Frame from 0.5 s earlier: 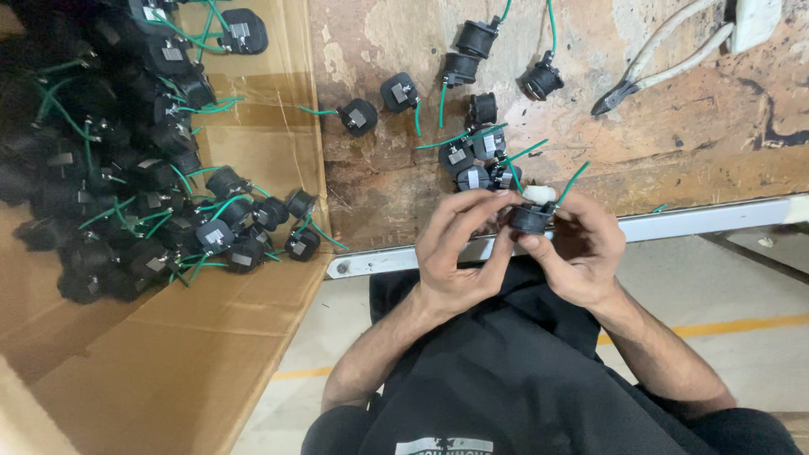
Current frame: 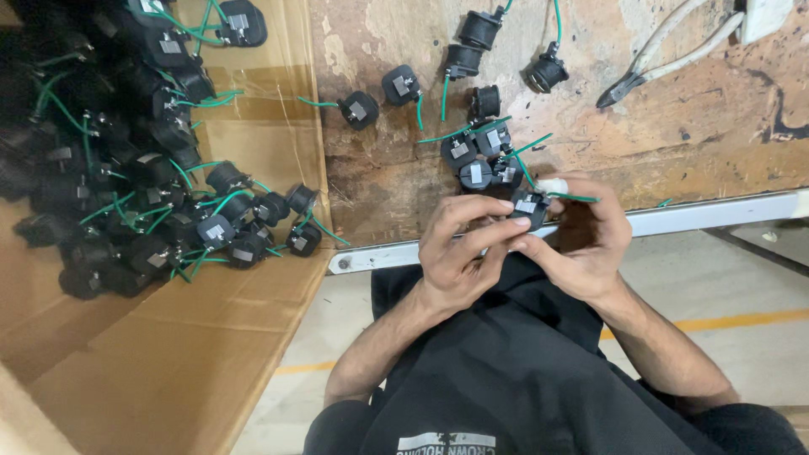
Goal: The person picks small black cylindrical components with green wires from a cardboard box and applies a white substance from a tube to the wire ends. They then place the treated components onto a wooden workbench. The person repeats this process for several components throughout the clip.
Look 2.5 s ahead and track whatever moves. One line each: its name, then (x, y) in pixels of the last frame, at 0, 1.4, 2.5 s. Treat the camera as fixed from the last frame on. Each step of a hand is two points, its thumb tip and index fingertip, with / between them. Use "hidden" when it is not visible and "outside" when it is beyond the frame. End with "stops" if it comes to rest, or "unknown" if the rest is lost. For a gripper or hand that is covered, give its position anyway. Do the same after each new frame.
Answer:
black cylindrical component with green wire: (530, 210) (616, 194) (579, 225)
black cylindrical component with green wire: (504, 169) (573, 185) (548, 218)
left hand: (512, 227)/(516, 217) (527, 224)/(518, 197) (534, 238)/(518, 198)
right hand: (519, 237)/(555, 183) (566, 198)/(598, 165) (544, 239)/(581, 200)

